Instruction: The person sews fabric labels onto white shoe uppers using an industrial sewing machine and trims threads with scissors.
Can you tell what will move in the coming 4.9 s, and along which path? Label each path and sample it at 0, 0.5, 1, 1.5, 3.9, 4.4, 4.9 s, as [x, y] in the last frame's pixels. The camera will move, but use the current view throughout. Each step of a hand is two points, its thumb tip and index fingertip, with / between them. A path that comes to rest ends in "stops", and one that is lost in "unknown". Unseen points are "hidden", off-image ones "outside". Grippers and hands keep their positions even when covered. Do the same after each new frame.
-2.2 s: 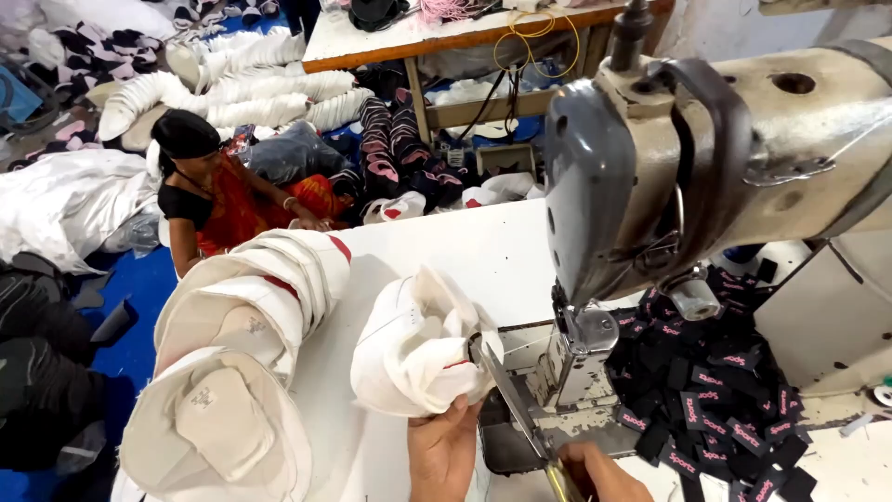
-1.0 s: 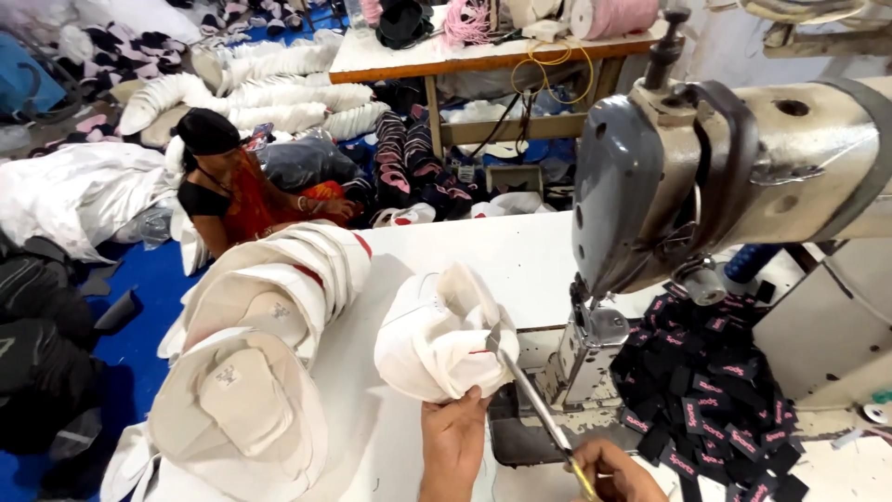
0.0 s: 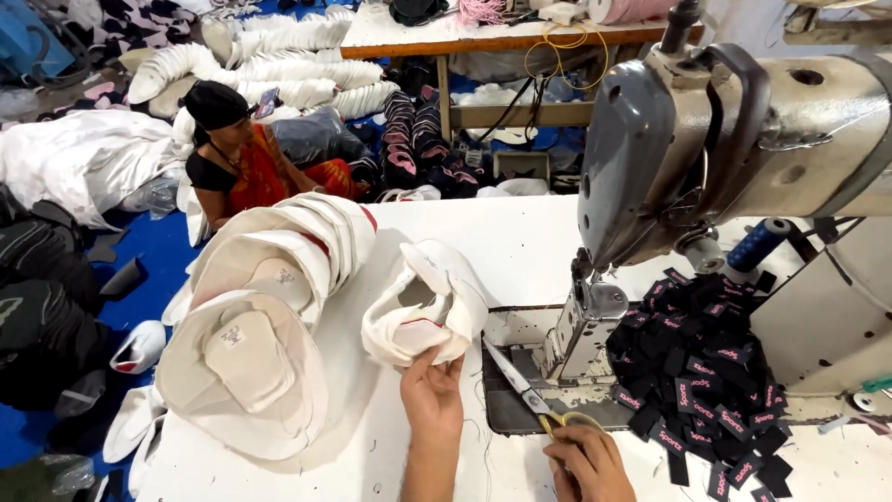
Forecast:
white shoe upper with red heel patch: [424, 307] [423, 307] [424, 306] [424, 306] [445, 192] [390, 92] hidden
left hand: [432, 349]/[421, 327] [434, 349]/[418, 330] [435, 350]/[419, 330] [436, 350]/[423, 331] [446, 210]/[440, 215] [385, 91]/[360, 86] [465, 214]/[459, 192]

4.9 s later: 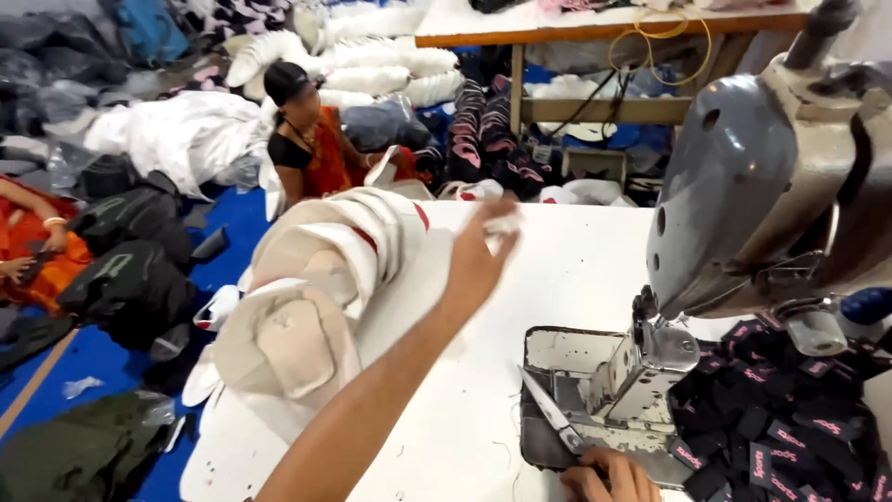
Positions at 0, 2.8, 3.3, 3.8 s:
white shoe upper with red heel patch: [287, 349] hidden [475, 458] [485, 446]

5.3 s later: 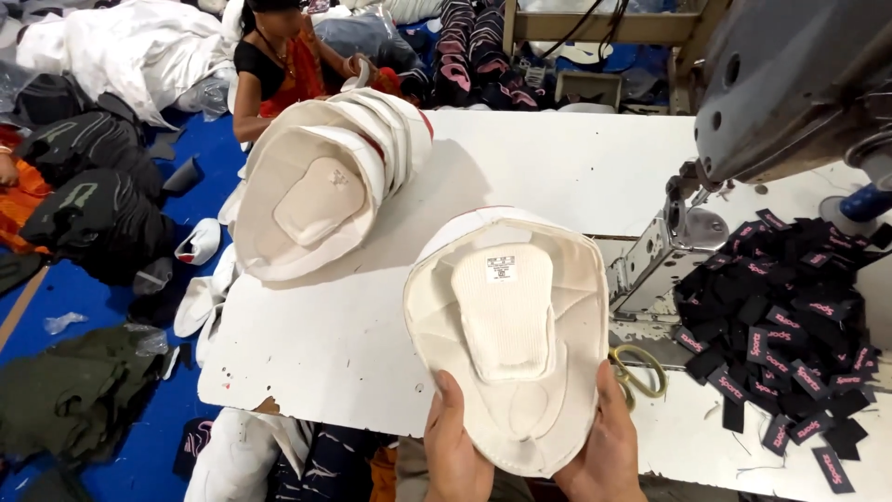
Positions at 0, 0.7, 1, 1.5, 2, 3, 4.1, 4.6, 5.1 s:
white shoe upper with red heel patch: [507, 335] [501, 335] [513, 328] [470, 291] [544, 307] [535, 324] [547, 333] [548, 330] [554, 334]
left hand: [441, 371]/[470, 340] [440, 357]/[477, 341] [459, 348]/[476, 323] [483, 342]/[479, 284] [415, 395]/[479, 319] [471, 404]/[452, 333] [490, 406]/[475, 355] stops
right hand: [609, 362]/[559, 346] [607, 358]/[549, 339] [612, 354]/[546, 333] [602, 333]/[579, 315] [633, 366]/[618, 291] [606, 418]/[618, 321] [616, 423]/[617, 324] [615, 417]/[617, 324] [619, 428]/[628, 330]

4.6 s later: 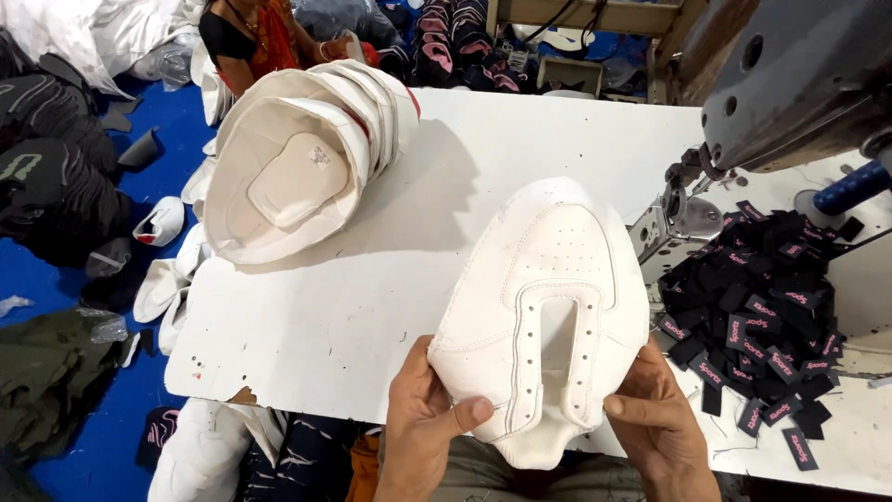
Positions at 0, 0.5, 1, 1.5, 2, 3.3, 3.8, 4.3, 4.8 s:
left hand: [491, 396]/[472, 346] [487, 397]/[470, 347] [478, 390]/[462, 325] [474, 381]/[455, 324] [471, 380]/[453, 322] [471, 377]/[455, 322] stops

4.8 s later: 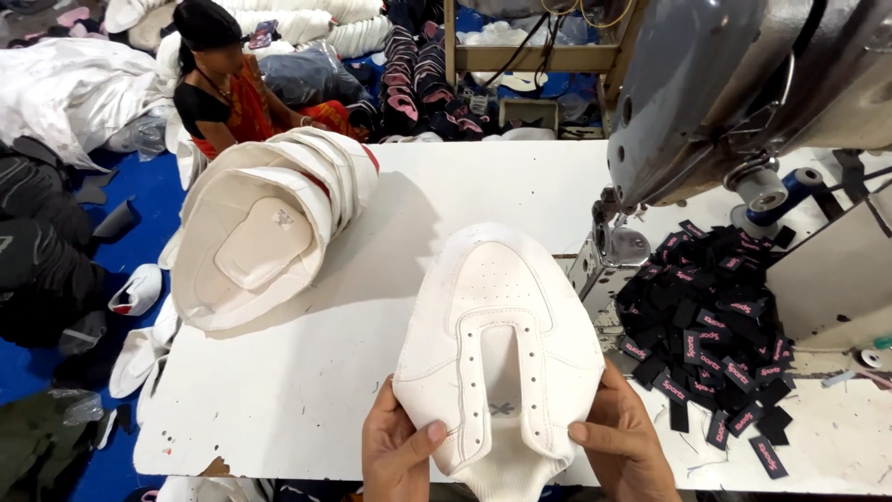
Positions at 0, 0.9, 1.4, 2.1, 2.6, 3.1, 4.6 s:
white shoe upper with red heel patch: [498, 353] [500, 357] [498, 356] [496, 358] [501, 356] [508, 357] [546, 395]
left hand: [441, 422]/[425, 366] [447, 422]/[433, 367] [446, 420]/[431, 368] [443, 436]/[428, 370] [454, 431]/[436, 374] [459, 427]/[445, 385] [528, 414]/[506, 368]
right hand: [570, 432]/[568, 347] [573, 430]/[567, 348] [569, 432]/[563, 350] [568, 437]/[564, 351] [575, 432]/[565, 353] [581, 428]/[568, 349] [577, 422]/[585, 388]

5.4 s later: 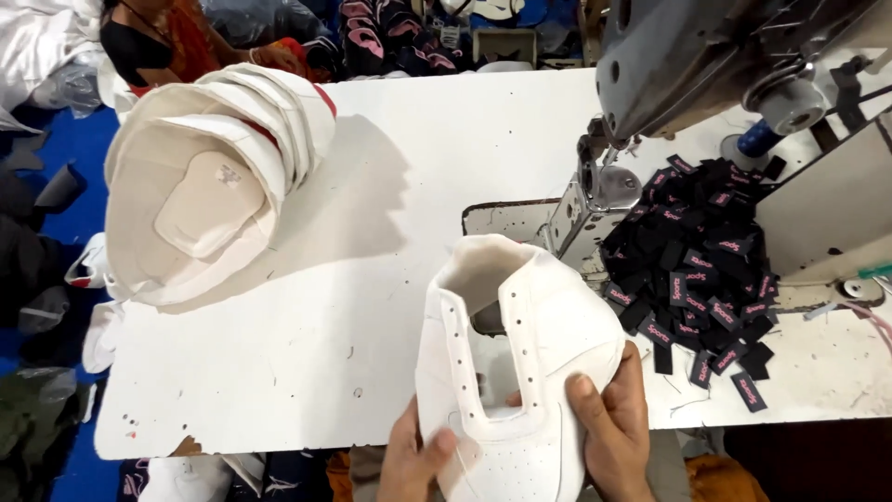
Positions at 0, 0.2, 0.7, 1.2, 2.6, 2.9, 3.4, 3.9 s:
white shoe upper with red heel patch: [513, 370] [505, 361] [509, 348] [512, 349] [511, 351] [509, 349] [507, 354] [473, 361]
left hand: [449, 412]/[436, 378] [477, 418]/[447, 355] [481, 403]/[460, 357] [475, 403]/[465, 364] [465, 410]/[454, 354] [462, 407]/[451, 351] [461, 407]/[445, 355] [429, 389]/[416, 347]
right hand: [577, 374]/[584, 339] [570, 376]/[584, 329] [571, 369]/[590, 319] [570, 369]/[589, 320] [571, 389]/[599, 328] [566, 390]/[594, 329] [570, 379]/[587, 326] [574, 369]/[567, 328]

